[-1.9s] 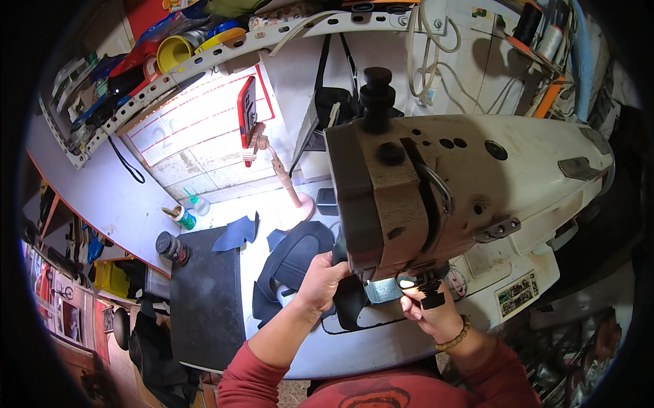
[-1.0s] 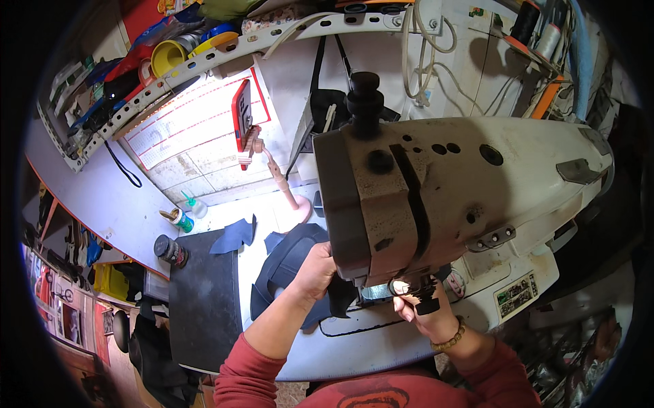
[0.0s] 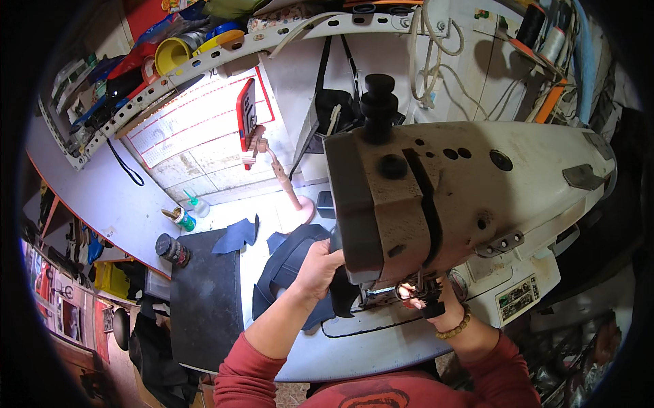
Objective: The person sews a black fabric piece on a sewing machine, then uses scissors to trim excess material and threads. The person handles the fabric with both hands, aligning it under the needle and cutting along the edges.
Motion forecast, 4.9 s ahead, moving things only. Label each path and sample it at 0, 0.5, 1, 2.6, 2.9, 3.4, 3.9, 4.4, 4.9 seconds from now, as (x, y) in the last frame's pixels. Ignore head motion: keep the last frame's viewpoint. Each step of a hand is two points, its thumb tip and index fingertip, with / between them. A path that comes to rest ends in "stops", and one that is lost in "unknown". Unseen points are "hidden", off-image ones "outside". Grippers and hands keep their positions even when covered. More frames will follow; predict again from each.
black fabric piece: (342, 284) (340, 278) (328, 282) (272, 286) (323, 259) (321, 270) (322, 269) (326, 266) (348, 281)
small pink thread snips: hidden hidden hidden (386, 326) (415, 325) stops
left hand: (353, 248)/(360, 241) (354, 237)/(362, 232) (326, 226)/(331, 219) (253, 300)/(252, 290) (336, 249)/(336, 251) (352, 258)/(360, 261) (350, 261)/(356, 267) (350, 267)/(355, 268) (357, 285)/(361, 273)
right hand: (406, 278)/(399, 264) (404, 270)/(395, 262) (428, 265)/(426, 276) (373, 326)/(383, 320) (458, 304)/(469, 285) (410, 267)/(412, 251) (404, 251)/(406, 237) (615, 163)/(617, 156) (611, 150)/(609, 146)

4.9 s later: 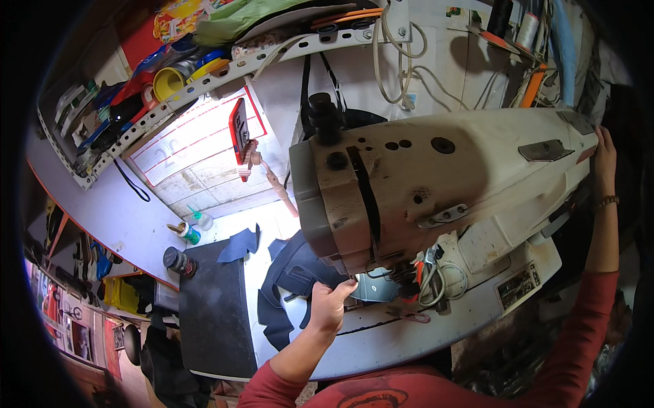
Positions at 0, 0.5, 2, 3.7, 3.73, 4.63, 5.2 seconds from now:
black fabric piece: (342, 277) (345, 282) (335, 284) (344, 285) (344, 286) stops
left hand: (351, 281)/(354, 269) (352, 290)/(351, 271) (347, 309)/(347, 316) (357, 286)/(361, 287) (356, 286)/(361, 287) (356, 295)/(358, 288) (356, 297)/(361, 292)
right hand: (597, 128)/(595, 124) (602, 129)/(603, 122) (378, 299)/(373, 293) (385, 331)/(376, 322) (410, 324)/(400, 313) (577, 107)/(579, 117) (585, 111)/(582, 118)

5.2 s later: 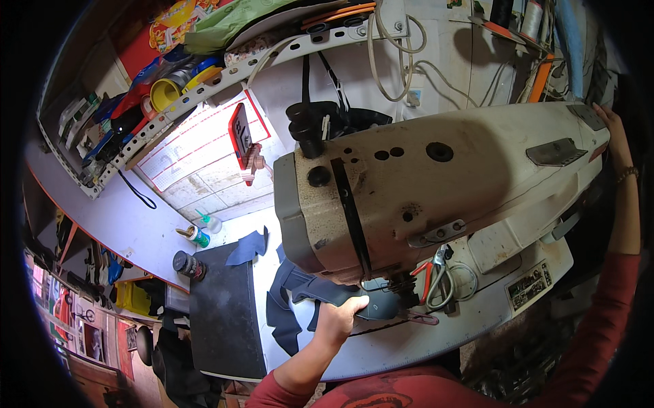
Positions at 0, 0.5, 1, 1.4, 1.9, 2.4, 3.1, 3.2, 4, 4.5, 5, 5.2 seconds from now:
sewing machine handwheel: (607, 141) (610, 148) (608, 148) (608, 148) (610, 149) (609, 154) stops
left hand: (362, 301)/(367, 295) (364, 298)/(364, 287) (363, 297)/(364, 291) (363, 299)/(365, 293) (366, 300)/(366, 291) (361, 299)/(361, 289) (361, 297)/(360, 285) (360, 297)/(360, 285) (358, 289)/(362, 280) stops
right hand: (595, 104)/(592, 111) (618, 138)/(615, 130) (614, 139)/(613, 131) (614, 139)/(612, 132) (610, 157)/(602, 148) (575, 231)/(587, 197) (394, 301)/(385, 295) (394, 300)/(385, 294) (393, 301)/(384, 296) (394, 299)/(387, 293) (396, 284)/(384, 279) (395, 284)/(389, 282)

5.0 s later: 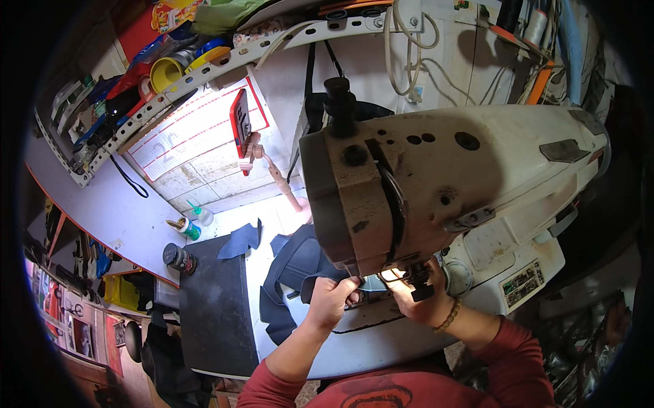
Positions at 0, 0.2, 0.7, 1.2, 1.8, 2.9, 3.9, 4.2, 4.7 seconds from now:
black fabric piece: (342, 283) (343, 283) (341, 281) (334, 281) (322, 273) (296, 276) (287, 283) (287, 288) (290, 279)
small pink thread snips: hidden hidden hidden hidden hidden hidden (379, 314) (334, 303) (364, 332)
left hand: (354, 281)/(361, 278) (355, 281)/(362, 277) (355, 281)/(364, 278) (352, 275)/(360, 274) (348, 263)/(358, 263) (306, 280)/(309, 278) (295, 296)/(294, 291) (300, 302)/(300, 300) (304, 278)/(301, 270)
right hand: (397, 278)/(385, 273) (394, 279)/(389, 276) (391, 277)/(392, 278) (396, 287)/(397, 282) (395, 282)/(392, 272) (509, 270)/(511, 257) (398, 308)/(394, 306) (330, 309)/(337, 304) (348, 343)/(355, 322)

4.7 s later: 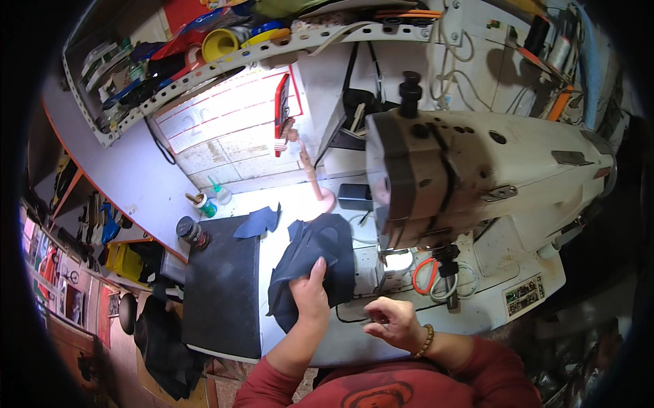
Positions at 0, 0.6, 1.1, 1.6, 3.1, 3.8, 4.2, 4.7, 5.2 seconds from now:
black fabric piece: (310, 260) (343, 251) (369, 269) (369, 270) (367, 273) (368, 273) (370, 272) (363, 270) (363, 266)
small pink thread snips: (376, 318) (401, 292) (421, 268) hidden (405, 312) stops
left hand: (323, 261)/(321, 253) (367, 248)/(375, 251) (383, 281)/(386, 267) (380, 281)/(380, 267) (378, 274)/(378, 268) (377, 277)/(377, 266) (376, 276)/(375, 263) (377, 274)/(380, 262) (375, 271)/(380, 263)
right hand: (359, 328)/(368, 309) (417, 273)/(427, 254) (419, 279)/(431, 266) (395, 320)/(407, 313) (616, 154)/(614, 148) (618, 164)/(618, 154) (612, 191)/(604, 186) (407, 296)/(403, 280) (408, 283)/(399, 273)

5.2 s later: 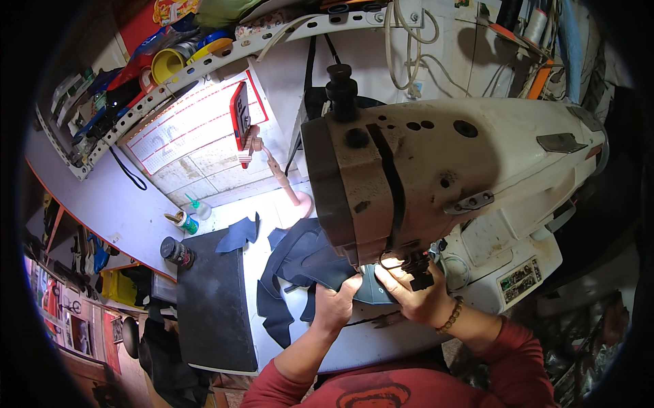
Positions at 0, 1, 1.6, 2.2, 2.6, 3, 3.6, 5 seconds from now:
black fabric piece: (342, 273) (338, 274) (332, 272) (324, 272) (311, 261) (312, 257) (322, 262) (315, 262)
left hand: (356, 277)/(360, 268) (354, 272)/(361, 262) (351, 262)/(361, 259) (348, 261)/(356, 251) (345, 247)/(355, 245) (328, 244)/(338, 262) (327, 245)/(335, 249) (293, 274)/(313, 265)
right hand: (392, 287)/(380, 277) (391, 288)/(380, 278) (390, 288)/(383, 278) (395, 283)/(392, 272) (404, 267)/(396, 252) (399, 316)/(389, 306) (575, 189)/(584, 163) (391, 324)/(388, 316)

